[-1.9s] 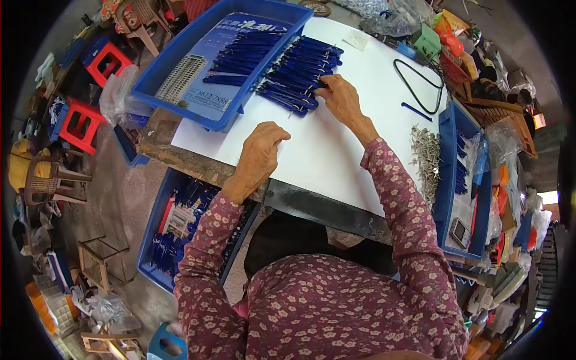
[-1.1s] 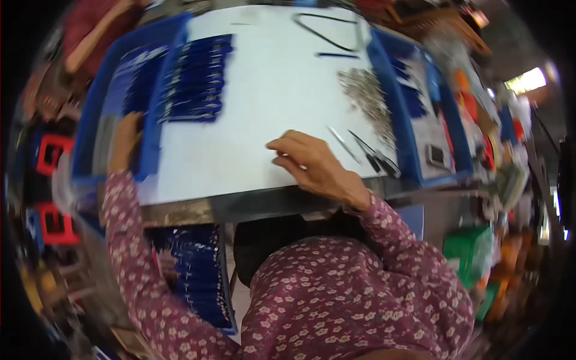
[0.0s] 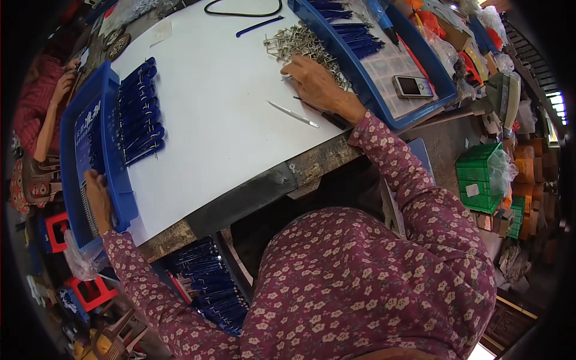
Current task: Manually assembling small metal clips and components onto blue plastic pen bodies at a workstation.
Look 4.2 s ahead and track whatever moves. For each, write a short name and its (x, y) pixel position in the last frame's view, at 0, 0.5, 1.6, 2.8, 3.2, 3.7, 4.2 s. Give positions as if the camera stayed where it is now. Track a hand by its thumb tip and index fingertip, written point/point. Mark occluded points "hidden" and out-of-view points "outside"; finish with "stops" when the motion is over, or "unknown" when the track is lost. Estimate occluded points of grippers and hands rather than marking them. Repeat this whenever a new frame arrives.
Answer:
blue plastic arm with hooked end: hidden (183, 134) (258, 124) (270, 112) (269, 116) (268, 118) (266, 120)
small metal pin with wheel: hidden (282, 105) (267, 105) (280, 114) (281, 117) (284, 121) (283, 121)
left hand: (94, 174)/(90, 171) (176, 125)/(177, 109) (249, 105)/(264, 101) (274, 117)/(276, 110) (279, 118)/(277, 113) (281, 118)/(279, 115) (277, 120)/(278, 118)
right hand: (293, 79)/(287, 72) (288, 111)/(281, 113) (279, 104)/(272, 117) (291, 110)/(284, 121) (288, 120)/(280, 120) (290, 124)/(287, 114) (287, 126)/(281, 119)

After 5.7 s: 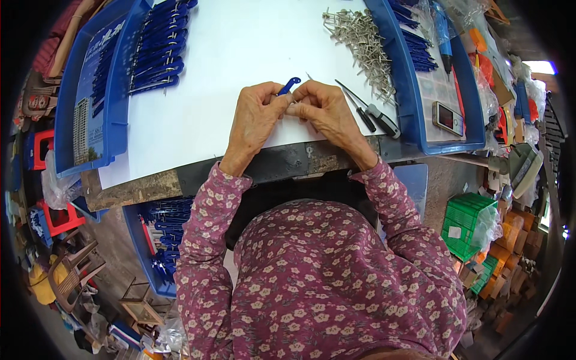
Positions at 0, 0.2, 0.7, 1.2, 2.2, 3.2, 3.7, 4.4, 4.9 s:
blue plastic arm with hooked end: (282, 92) (278, 92) (274, 90) (270, 109) (283, 89) (289, 98) (287, 98) (284, 96) (283, 95)
small metal pin with wheel: (294, 102) (292, 100) (290, 96) (305, 93) (291, 93) (300, 108) (296, 110) hidden hidden
left hand: (293, 96)/(293, 100) (287, 98)/(290, 104) (282, 94)/(283, 99) (278, 90)/(286, 89) (290, 94)/(297, 91) (297, 101)/(299, 95) (293, 102)/(297, 96) (292, 102)/(295, 93) (291, 99)/(294, 92)
right hand: (293, 104)/(290, 99) (291, 108)/(293, 105) (288, 105)/(287, 92) (295, 95)/(295, 82) (296, 97)/(290, 94) (305, 109)/(296, 109) (297, 113)/(294, 111) (294, 109)/(292, 109) (295, 108)/(293, 106)

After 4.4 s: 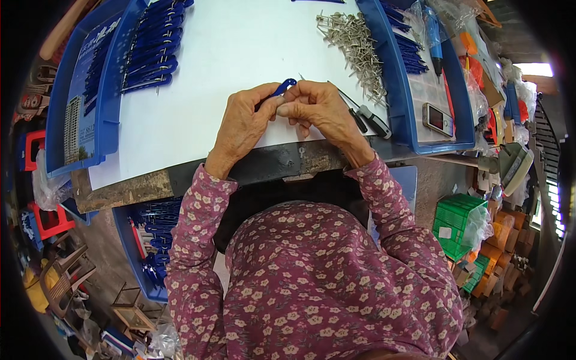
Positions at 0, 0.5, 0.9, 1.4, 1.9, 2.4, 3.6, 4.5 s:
blue plastic arm with hooked end: (275, 94) (273, 93) (270, 92) (276, 90) (288, 70) (272, 85) (274, 79) (282, 91)
small metal pin with wheel: hidden hidden hidden (282, 97) (287, 92) (296, 55) (293, 79) hidden
left hand: (282, 99)/(286, 90) (281, 97)/(285, 90) (277, 97)/(280, 89) (278, 98)/(284, 87) (266, 51)/(286, 46) (246, 49)/(251, 15) (301, 92)/(290, 68) (284, 97)/(280, 97)
right hand: (285, 106)/(282, 107) (285, 105)/(283, 104) (281, 104)/(281, 103) (287, 100)/(284, 102) (293, 99)/(291, 93) (299, 71)/(301, 62) (298, 83)/(292, 80) (289, 95)/(283, 95)

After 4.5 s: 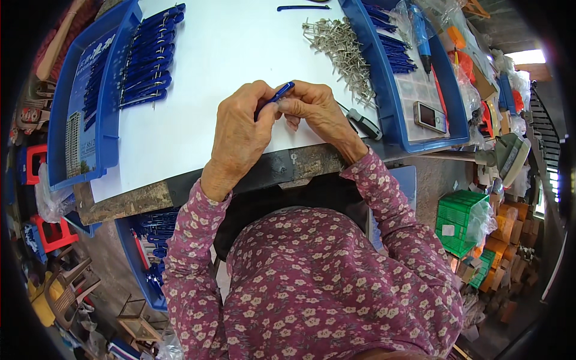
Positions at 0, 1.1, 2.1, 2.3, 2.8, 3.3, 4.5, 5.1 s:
blue plastic arm with hooked end: (273, 99) (277, 100) (256, 123) (267, 130) (269, 131) (270, 132) (263, 134) (260, 138)
small metal pin with wheel: hidden (292, 108) (271, 101) (283, 103) (281, 106) (279, 105) (275, 106) (273, 110)
blue plastic arm with hooked end: hidden hidden (430, 69) (360, 92) (308, 114) (303, 117) (294, 124) (290, 129)
left hand: (274, 105)/(270, 105) (288, 107)/(286, 104) (261, 101)/(274, 91) (273, 103)/(284, 98) (274, 104)/(288, 105) (277, 104)/(289, 104) (271, 107)/(282, 102) (268, 111)/(280, 106)
right hand: (280, 103)/(274, 104) (395, 77)/(393, 71) (427, 67)/(430, 57) (357, 90)/(356, 84) (307, 107)/(302, 101) (311, 105)/(296, 99) (299, 113)/(282, 105) (295, 118)/(281, 106)

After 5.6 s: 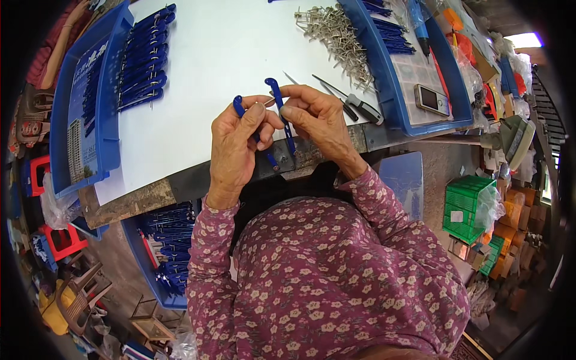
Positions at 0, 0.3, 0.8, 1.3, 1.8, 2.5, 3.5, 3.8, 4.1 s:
blue plastic arm with hooked end: (256, 133) (256, 134) (261, 124) (255, 104) (259, 106) (254, 115) (258, 78) (254, 75) (254, 74)
small metal pin with wheel: (265, 103) (265, 108) (275, 96) (270, 91) (264, 88) hidden (264, 81) (259, 79) (262, 74)
blue plastic arm with hooked end: (283, 115) (287, 118) (296, 96) (297, 100) (295, 96) (287, 107) (274, 56) (279, 72) (286, 64)
left hand: (257, 105)/(271, 99) (259, 108)/(273, 104) (283, 98)/(287, 97) (286, 88)/(284, 89) (282, 78)/(284, 76) (274, 85)/(276, 85) (279, 78)/(274, 83) (275, 74)/(270, 79) (274, 74)/(271, 73)
right hand: (286, 108)/(277, 94) (288, 110)/(281, 100) (297, 98)/(295, 91) (296, 84)/(289, 83) (293, 73)/(284, 69) (294, 89)/(284, 69) (281, 60)/(284, 80) (274, 54)/(268, 64) (268, 48)/(278, 74)

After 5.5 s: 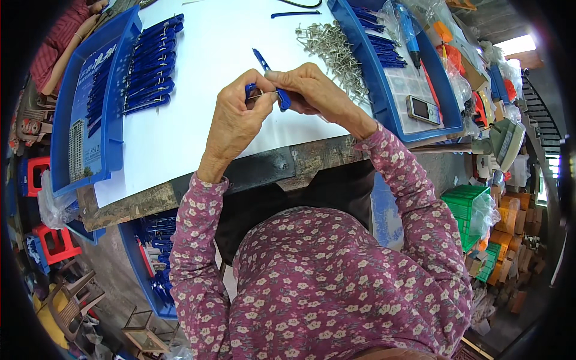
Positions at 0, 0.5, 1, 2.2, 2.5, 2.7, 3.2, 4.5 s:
blue plastic arm with hooked end: (250, 92) (228, 97) (228, 94) (245, 111) (244, 110) (246, 111) (283, 98) (261, 153)
small metal pin with wheel: (262, 94) (240, 81) (241, 80) hidden hidden hidden (266, 78) (257, 137)
blue plastic arm with hooked end: (272, 79) (265, 88) (267, 102) (258, 98) (258, 107) (258, 107) (265, 103) (239, 143)
left hand: (274, 95)/(270, 99) (255, 84)/(252, 82) (256, 82)/(256, 80) (236, 94)/(233, 83) (234, 94)/(235, 86) (236, 93)/(237, 86) (265, 98)/(270, 72) (254, 178)/(243, 170)
right hand: (273, 74)/(289, 106) (276, 100)/(267, 104) (287, 88)/(266, 109) (260, 108)/(267, 112) (251, 115)/(270, 123) (251, 112)/(269, 125) (283, 92)/(271, 98) (258, 164)/(254, 156)

